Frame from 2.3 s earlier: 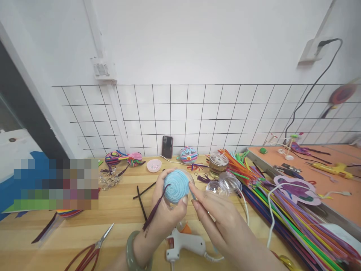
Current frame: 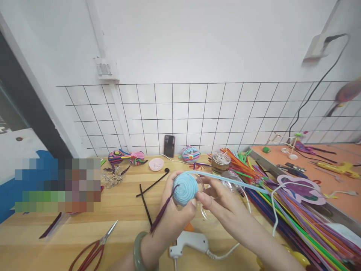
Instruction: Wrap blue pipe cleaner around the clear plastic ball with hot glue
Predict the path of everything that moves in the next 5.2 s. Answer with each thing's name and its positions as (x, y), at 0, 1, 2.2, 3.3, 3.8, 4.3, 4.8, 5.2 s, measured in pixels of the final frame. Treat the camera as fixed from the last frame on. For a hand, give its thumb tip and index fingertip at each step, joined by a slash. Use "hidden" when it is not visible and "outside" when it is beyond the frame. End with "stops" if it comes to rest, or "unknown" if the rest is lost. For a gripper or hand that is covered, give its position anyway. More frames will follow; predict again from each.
clear plastic ball with blue pipe cleaner coil and tassel: (187, 188) (193, 186) (204, 187) (208, 213) (211, 208) (207, 212) (201, 211) (198, 207)
left hand: (197, 197)/(185, 176) (187, 191)/(187, 168) (189, 199)/(192, 168) (200, 206)/(196, 192) (187, 224)/(202, 185) (194, 211)/(211, 186) (201, 215)/(211, 187) (196, 206)/(204, 183)
right hand: (198, 191)/(194, 181) (204, 185)/(198, 169) (216, 184)/(202, 170) (225, 211)/(202, 192) (228, 206)/(205, 188) (220, 217)/(205, 191) (212, 220)/(198, 191) (211, 200)/(195, 182)

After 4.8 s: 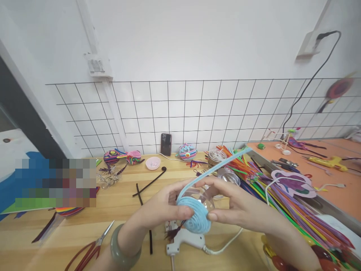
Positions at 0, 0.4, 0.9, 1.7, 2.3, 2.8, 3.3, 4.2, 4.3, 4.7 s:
clear plastic ball with blue pipe cleaner coil and tassel: (196, 209) (193, 205) (188, 190) (153, 167) (151, 162) (160, 166) stops
white hot glue gun: (180, 237) (180, 237) (180, 237) (173, 227) (211, 176) stops
left hand: (196, 213)/(206, 185) (191, 205)/(200, 181) (190, 192)/(189, 171) (151, 162)/(151, 153) (154, 164)/(146, 150) (168, 171)/(157, 153) (170, 173)/(159, 153) stops
right hand: (207, 217)/(193, 189) (206, 197)/(190, 180) (207, 187)/(200, 171) (189, 231)/(182, 229) (206, 190)/(209, 199) (207, 190)/(207, 209) (206, 191)/(200, 201) (207, 192)/(218, 218) (207, 192)/(225, 222) (207, 191)/(225, 221)

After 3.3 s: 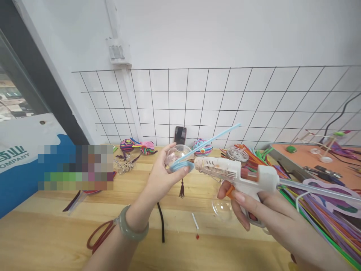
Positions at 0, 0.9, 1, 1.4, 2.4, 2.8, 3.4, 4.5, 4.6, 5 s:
clear plastic ball with blue pipe cleaner coil and tassel: (179, 160) (181, 159) (181, 159) (180, 159) (178, 158) (178, 159) (178, 159) (173, 156) (176, 158) (199, 180)
white hot glue gun: (240, 177) (241, 177) (241, 177) (242, 177) (243, 177) (243, 176) (241, 176) (186, 223) (194, 228) (194, 228)
left hand: (189, 167)/(177, 145) (191, 168)/(177, 145) (190, 167)/(177, 145) (189, 167)/(176, 145) (188, 166)/(175, 144) (188, 167)/(174, 144) (187, 166)/(174, 145) (182, 163)/(168, 143) (186, 166)/(172, 145) (209, 192)/(197, 161)
right hand: (233, 192)/(222, 202) (234, 193)/(244, 223) (234, 193)/(253, 230) (234, 193)/(253, 229) (236, 193)/(257, 232) (235, 191)/(258, 230) (233, 190)/(255, 229) (198, 228)/(192, 225) (203, 215)/(196, 215) (239, 181)/(227, 173)

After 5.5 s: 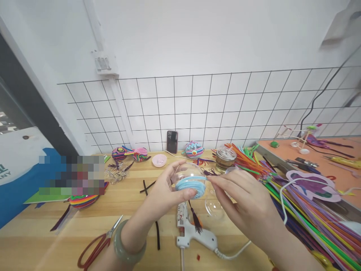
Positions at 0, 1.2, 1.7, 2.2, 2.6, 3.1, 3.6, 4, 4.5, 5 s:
left hand: (195, 190)/(186, 162) (196, 186)/(187, 162) (194, 184)/(187, 163) (193, 179)/(187, 164) (183, 168)/(187, 164) (184, 172)/(183, 164) (181, 173)/(181, 164) (171, 167)/(180, 161) (178, 168)/(189, 160) (188, 176)/(188, 166)
right hand: (216, 185)/(208, 181) (215, 188)/(206, 184) (216, 187)/(206, 183) (215, 185)/(203, 177) (211, 186)/(201, 175) (208, 185)/(200, 175) (207, 186)/(200, 175) (198, 193)/(198, 173) (201, 190)/(200, 172) (201, 197)/(191, 183)

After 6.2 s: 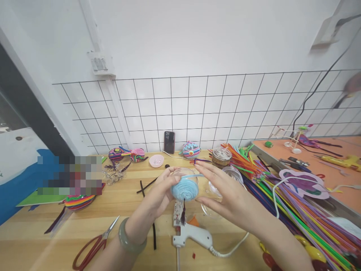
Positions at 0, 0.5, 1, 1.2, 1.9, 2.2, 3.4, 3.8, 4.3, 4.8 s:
clear plastic ball with blue pipe cleaner coil and tassel: (185, 185) (174, 176) (160, 167) (158, 165) (153, 162) (148, 159) (156, 165) stops
white hot glue gun: (185, 230) (185, 230) (185, 230) (177, 226) (174, 217) (201, 179) (213, 189) (214, 189) (215, 188) (217, 189)
left hand: (182, 176)/(181, 170) (167, 167)/(174, 164) (154, 160)/(161, 156) (151, 159)/(159, 155) (144, 156)/(149, 151) (140, 154)/(139, 147) (147, 167)/(147, 147) stops
right hand: (201, 195)/(195, 168) (213, 179)/(212, 181) (185, 231)/(181, 213) (188, 240)/(181, 215) (197, 224)/(188, 214) (197, 185)/(196, 185) (212, 204)/(219, 225) (210, 204)/(228, 236) (212, 206)/(227, 232) (213, 205)/(233, 233)

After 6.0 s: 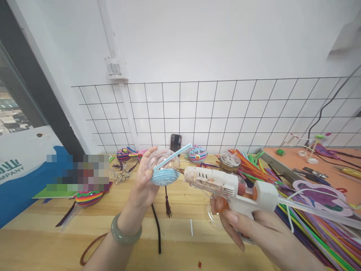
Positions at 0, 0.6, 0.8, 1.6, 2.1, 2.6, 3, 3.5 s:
clear plastic ball with blue pipe cleaner coil and tassel: (164, 167) (160, 164) (155, 160) (168, 166) (187, 182) stops
white hot glue gun: (234, 193) (233, 190) (212, 193) (184, 240) (194, 246) stops
left hand: (153, 170)/(157, 149) (148, 163)/(150, 147) (145, 159)/(145, 147) (164, 168)/(158, 151) (185, 188)/(182, 163) (180, 186)/(180, 163) (181, 186)/(183, 164) (180, 182)/(181, 163)
right hand: (223, 210)/(218, 218) (222, 206)/(228, 228) (209, 204)/(208, 211) (199, 242)/(195, 235) (224, 189)/(214, 182) (221, 194)/(208, 188) (221, 193)/(207, 189) (216, 195)/(205, 188)

